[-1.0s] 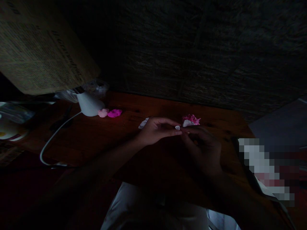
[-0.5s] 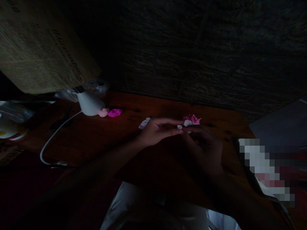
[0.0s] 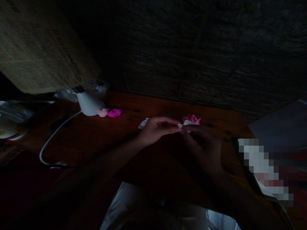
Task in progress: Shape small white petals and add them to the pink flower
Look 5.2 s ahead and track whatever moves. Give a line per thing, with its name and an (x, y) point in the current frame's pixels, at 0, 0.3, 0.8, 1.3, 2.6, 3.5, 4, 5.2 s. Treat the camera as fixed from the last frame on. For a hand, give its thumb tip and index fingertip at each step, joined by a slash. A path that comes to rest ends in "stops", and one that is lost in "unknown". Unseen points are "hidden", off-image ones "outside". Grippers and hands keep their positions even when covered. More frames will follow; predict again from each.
left hand: (181, 131)/(180, 124) (181, 129)/(179, 114) (181, 128)/(178, 115) (181, 129)/(179, 117) (180, 127)/(177, 116) (182, 135)/(180, 119) (186, 135)/(188, 124) (185, 133)/(187, 128)
right hand: (182, 133)/(180, 129) (183, 130)/(181, 129) (181, 130)/(180, 129) (179, 131)/(181, 125) (204, 117)/(201, 117) (197, 124)/(193, 121) (189, 128)/(186, 125) (188, 128)/(184, 124)

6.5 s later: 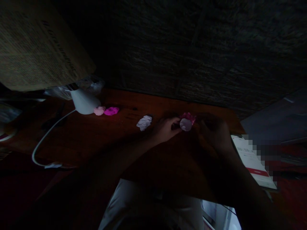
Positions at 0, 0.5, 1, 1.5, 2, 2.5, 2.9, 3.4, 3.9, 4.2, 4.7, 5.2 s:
pale cup-shaped clay flower: (186, 125) (185, 125) (185, 125) (186, 124) (182, 125) (180, 122) (178, 122) (179, 127) stops
white clay lump: (144, 123) (144, 123) (144, 123) (144, 123) (144, 123) (144, 123) (144, 123) (144, 123) (144, 123) (144, 123) (154, 126) (159, 137)
left hand: (182, 130)/(184, 125) (175, 128)/(177, 119) (161, 121)/(161, 115) (173, 130)/(173, 116) (182, 135)/(180, 113) (177, 131)/(179, 113) (177, 131)/(178, 112) (177, 134)/(182, 114) (177, 138)/(183, 116) (164, 124)/(167, 111) (158, 124)/(159, 119) (166, 136)/(169, 131)
right hand: (198, 120)/(193, 118) (200, 119)/(194, 118) (197, 121)/(191, 120) (192, 124)/(188, 121) (188, 122)/(186, 123) (188, 122)/(185, 125) (187, 123)/(183, 128) (186, 124)/(183, 124) (188, 124)/(187, 130) (192, 121)/(189, 125) (187, 123)/(183, 123) (166, 136)/(163, 139)

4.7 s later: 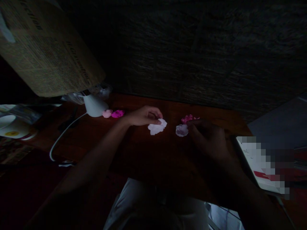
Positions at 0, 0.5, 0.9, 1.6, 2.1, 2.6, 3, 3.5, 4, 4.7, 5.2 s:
white clay lump: (157, 127) (160, 137) (157, 142) (159, 140) (155, 129) (154, 130) hidden hidden hidden hidden hidden
small white clay piece: hidden hidden hidden hidden (172, 138) (167, 139) (173, 132) (174, 131) (175, 129) (177, 130) (178, 129)
left hand: (161, 126)/(162, 121) (168, 137)/(171, 132) (167, 143)/(167, 141) (169, 138)/(166, 140) (165, 125)/(161, 128) (164, 126)/(167, 122) (170, 138)/(175, 133) (174, 133)/(175, 132) (175, 131)/(176, 128) (177, 135)/(179, 131) (178, 133)/(181, 130)
right hand: (189, 125)/(185, 124) (169, 137)/(166, 140) (166, 143)/(162, 146) (168, 140)/(166, 142) (171, 141)/(168, 142) (168, 141)/(164, 141) (171, 134)/(169, 140) (174, 131)/(170, 138) (175, 130)/(171, 137) (176, 128)/(178, 140) (177, 127)/(177, 136)

